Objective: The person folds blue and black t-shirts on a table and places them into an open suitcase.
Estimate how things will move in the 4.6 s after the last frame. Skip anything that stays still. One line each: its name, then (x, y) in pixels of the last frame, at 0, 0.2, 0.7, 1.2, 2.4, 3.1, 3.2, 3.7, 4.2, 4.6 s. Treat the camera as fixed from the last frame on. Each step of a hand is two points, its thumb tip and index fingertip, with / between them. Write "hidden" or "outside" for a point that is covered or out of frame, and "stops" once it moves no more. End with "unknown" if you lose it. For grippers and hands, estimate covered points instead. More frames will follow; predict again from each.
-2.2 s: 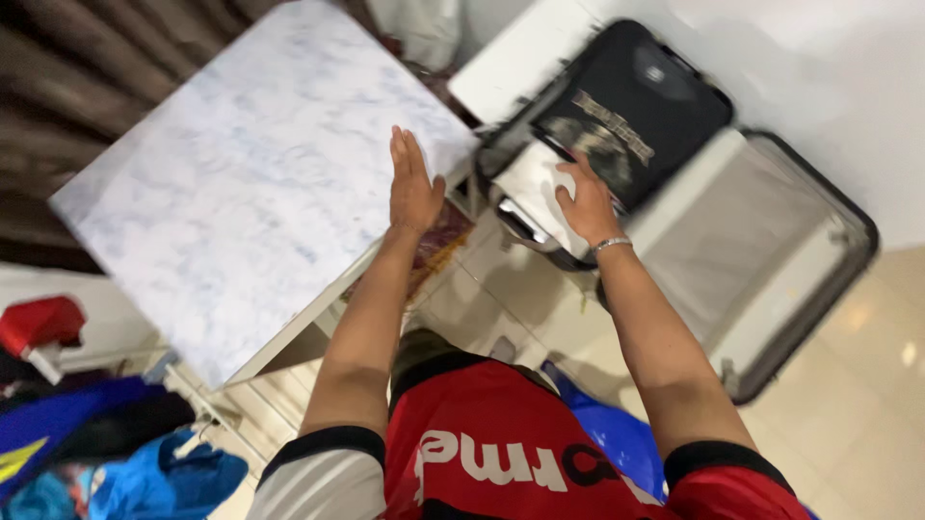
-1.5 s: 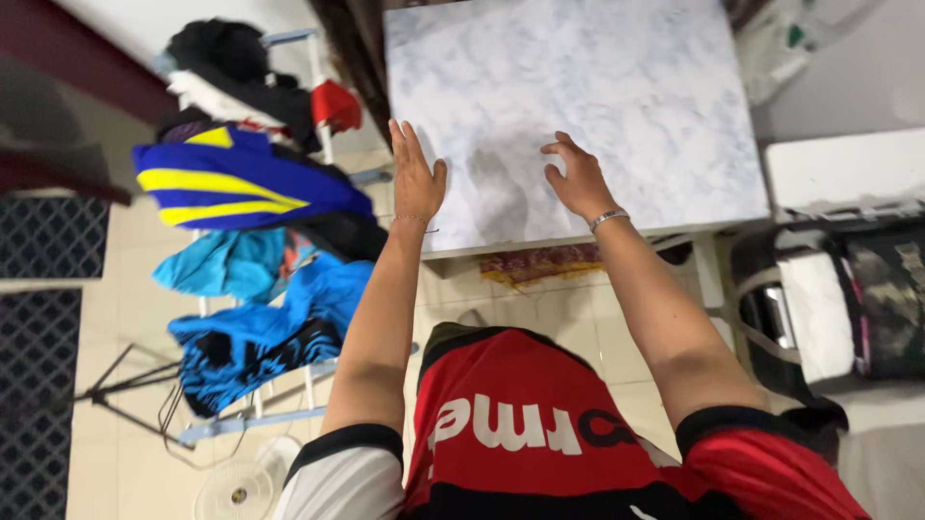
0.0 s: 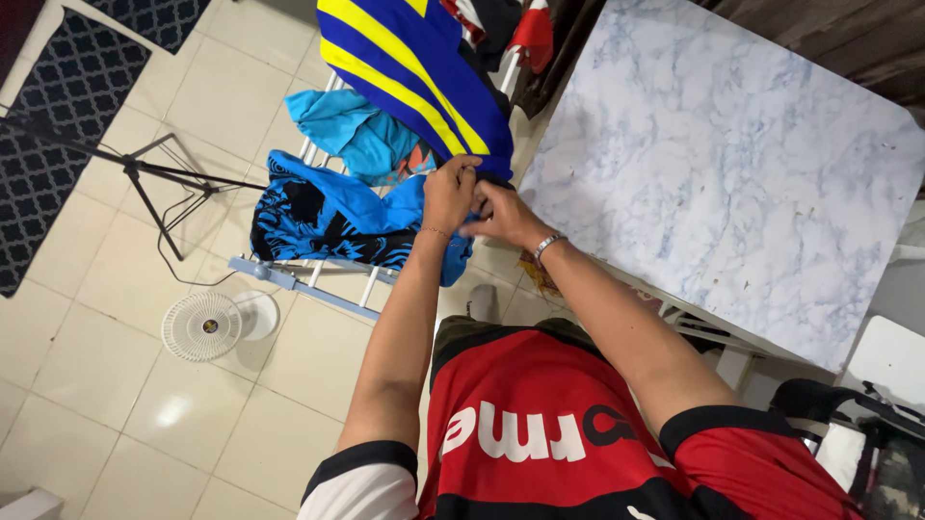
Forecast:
blue t-shirt with black print: (354, 220) (351, 220) (397, 226) (560, 276) (752, 392) (610, 380) (606, 377) (601, 396) (625, 370) (691, 352)
left hand: (469, 168)/(476, 162) (465, 176)/(471, 168) (567, 248)/(548, 219) (729, 306)/(705, 303) (750, 405)/(751, 393) (601, 364)/(605, 349) (589, 348)/(593, 335) (580, 319)/(577, 312) (620, 301)/(611, 298) (647, 308)/(641, 292)
right hand: (461, 235)/(472, 202) (468, 230)/(470, 215) (577, 213)/(563, 214) (764, 319)/(760, 287) (839, 431)/(854, 399) (722, 418)/(724, 405) (712, 420)/(712, 407) (656, 442)/(682, 417) (730, 414)/(744, 407) (833, 396)/(831, 388)

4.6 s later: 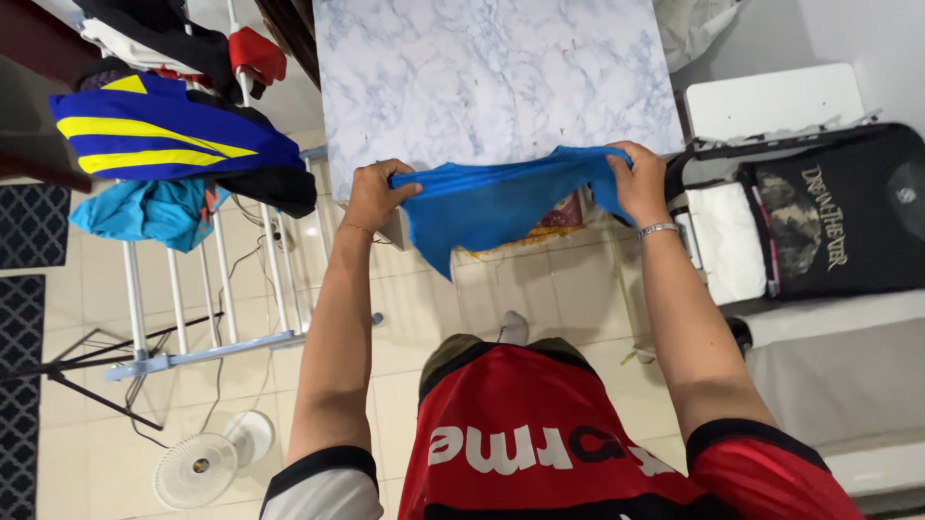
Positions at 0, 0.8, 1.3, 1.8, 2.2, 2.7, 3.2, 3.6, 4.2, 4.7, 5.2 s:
blue t-shirt with black print: (499, 199) (504, 157) (491, 104) (474, 130) (473, 125) (476, 95) (475, 82) (484, 79) stops
left hand: (414, 183)/(406, 175) (410, 106)/(410, 111) (392, 18)/(389, 20) (416, 53)/(415, 34) (426, 45)/(419, 17) outside outside (476, 94)/(465, 62) (455, 166)/(433, 140) (432, 211)/(411, 173) (438, 207)/(411, 177)
right hand: (611, 155)/(608, 150) (630, 90)/(626, 89) outside/(596, 11) (499, 66)/(513, 30) (494, 50)/(509, 26) outside outside (497, 82)/(508, 56) (530, 161)/(540, 132) (528, 201)/(527, 158) (523, 196)/(527, 161)

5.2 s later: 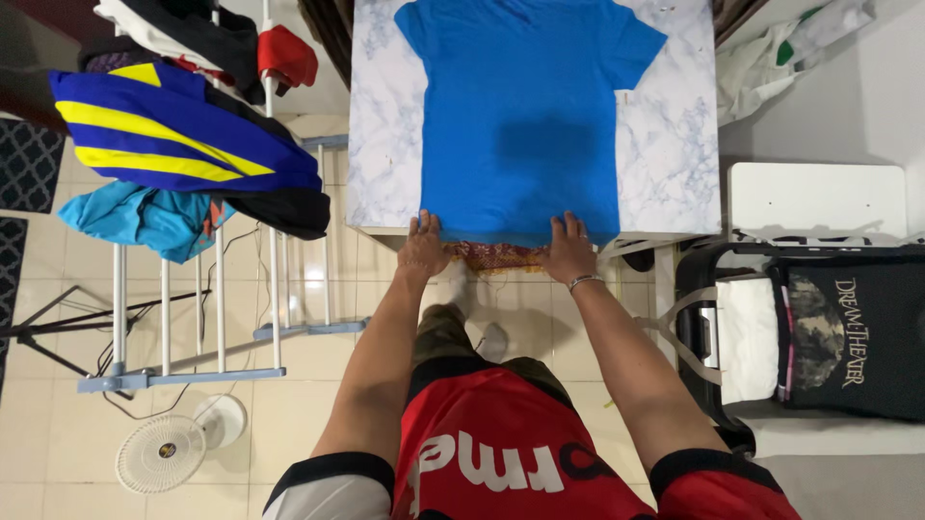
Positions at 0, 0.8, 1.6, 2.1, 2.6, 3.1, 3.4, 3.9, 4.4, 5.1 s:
blue t-shirt with black print: (520, 118) (520, 118) (529, 107) (534, 108) (539, 107) (554, 128) (556, 129) (555, 124) (550, 135) (540, 129)
left hand: (454, 249)/(431, 211) (405, 132)/(405, 133) (413, 29)/(405, 19) (411, 29)/(402, 26) outside (474, 9)/outside (466, 14)/outside outside (472, 43)/(456, 7) (461, 173)/(449, 157)
right hand: (544, 253)/(555, 217) (427, 186)/(441, 191) (432, 184)/(439, 188) (467, 189)/(468, 191) (476, 175)/(475, 184) (491, 199)/(514, 195) (484, 217)/(510, 205) (481, 220)/(488, 224) (487, 220)/(488, 234) (478, 235)/(479, 235)

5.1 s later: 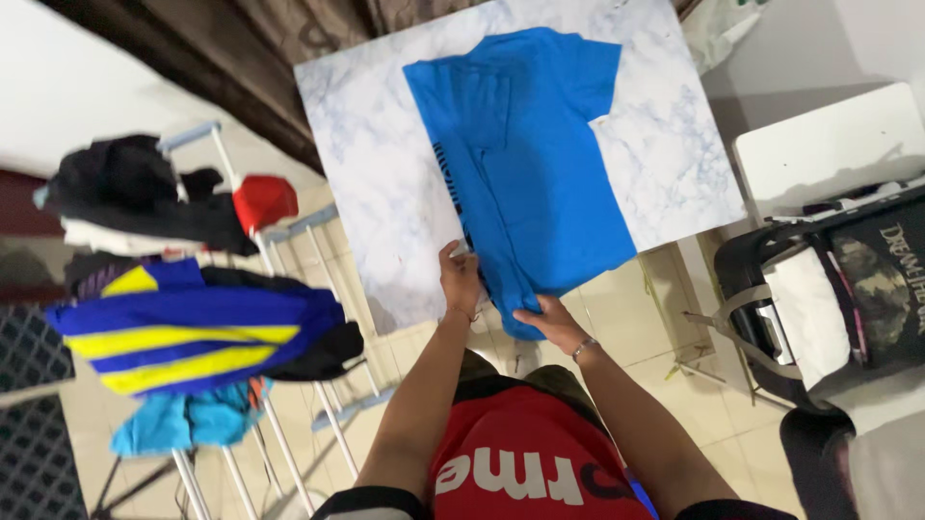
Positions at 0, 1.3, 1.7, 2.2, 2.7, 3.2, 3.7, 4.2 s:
blue t-shirt with black print: (532, 170) (532, 189) (526, 181) stops
left hand: (475, 254)/(457, 240) (520, 332)/(518, 309) (515, 289)/(505, 259) (456, 167)/(436, 143) (415, 99)/(389, 75) (448, 117)/(420, 92) (468, 196)/(449, 168) (509, 315)/(492, 284)
right hand: (515, 314)/(514, 310) (565, 321)/(563, 303) (538, 286)/(534, 268) (475, 161)/(467, 133) (469, 147)/(474, 111) (469, 147)/(474, 112) (478, 213)/(476, 177) (533, 321)/(518, 292)

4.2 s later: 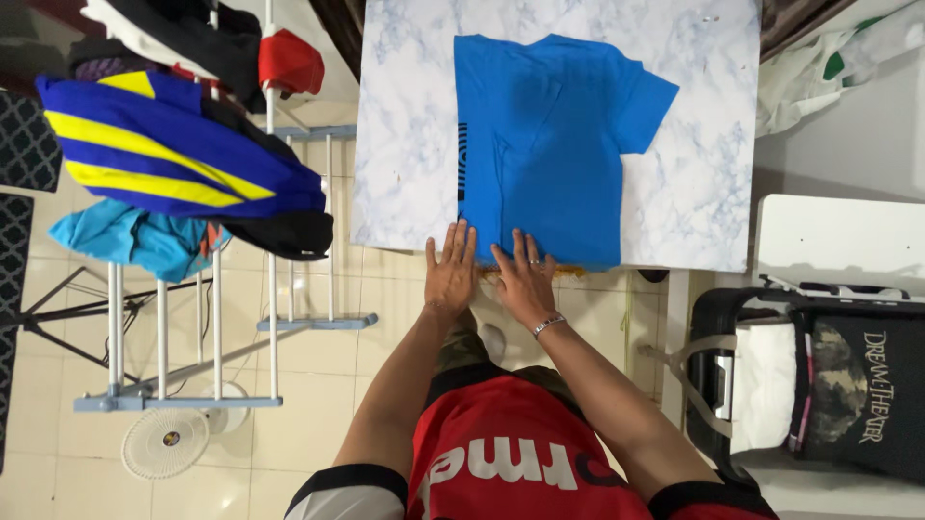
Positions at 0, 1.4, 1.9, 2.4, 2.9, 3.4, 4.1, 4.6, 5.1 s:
left hand: (476, 264)/(472, 228) (474, 273)/(465, 236) (481, 244)/(469, 238) (475, 234)/(458, 235) (483, 198)/(480, 193) (542, 146)/(530, 125) (512, 123)/(507, 118) (472, 123)/(469, 124) (461, 123)/(461, 127)
right hand: (497, 279)/(493, 245) (509, 298)/(497, 254) (505, 280)/(497, 248) (497, 274)/(499, 245) (526, 183)/(530, 167) (554, 91)/(560, 73) (532, 58)/(525, 57) (469, 57)/(473, 52) (460, 55)/(464, 47)

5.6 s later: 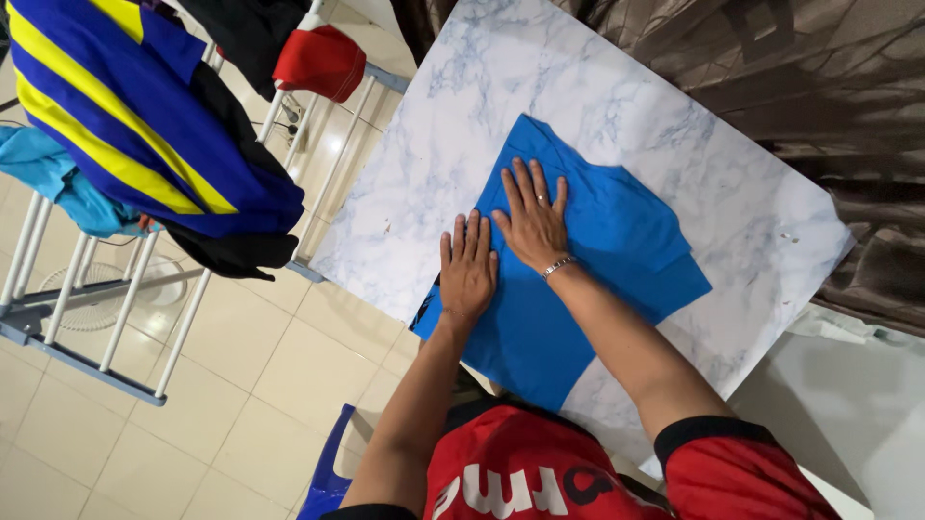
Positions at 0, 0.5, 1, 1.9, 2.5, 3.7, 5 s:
blue t-shirt with black print: (549, 267) (549, 267) (549, 267) (549, 267) (540, 261) (537, 243) (523, 223)
left hand: (494, 251)/(484, 217) (498, 232)/(486, 192) (435, 311)/(433, 273) (387, 383)/(391, 341) (460, 425)/(469, 398) (508, 379)/(511, 376) (471, 372)/(471, 359)
right hand: (495, 208)/(505, 170) (510, 145)/(530, 96) (507, 154)/(529, 115) (487, 441)/(510, 419) (514, 420)/(535, 417) (549, 385)/(550, 375) (613, 170)/(626, 169)

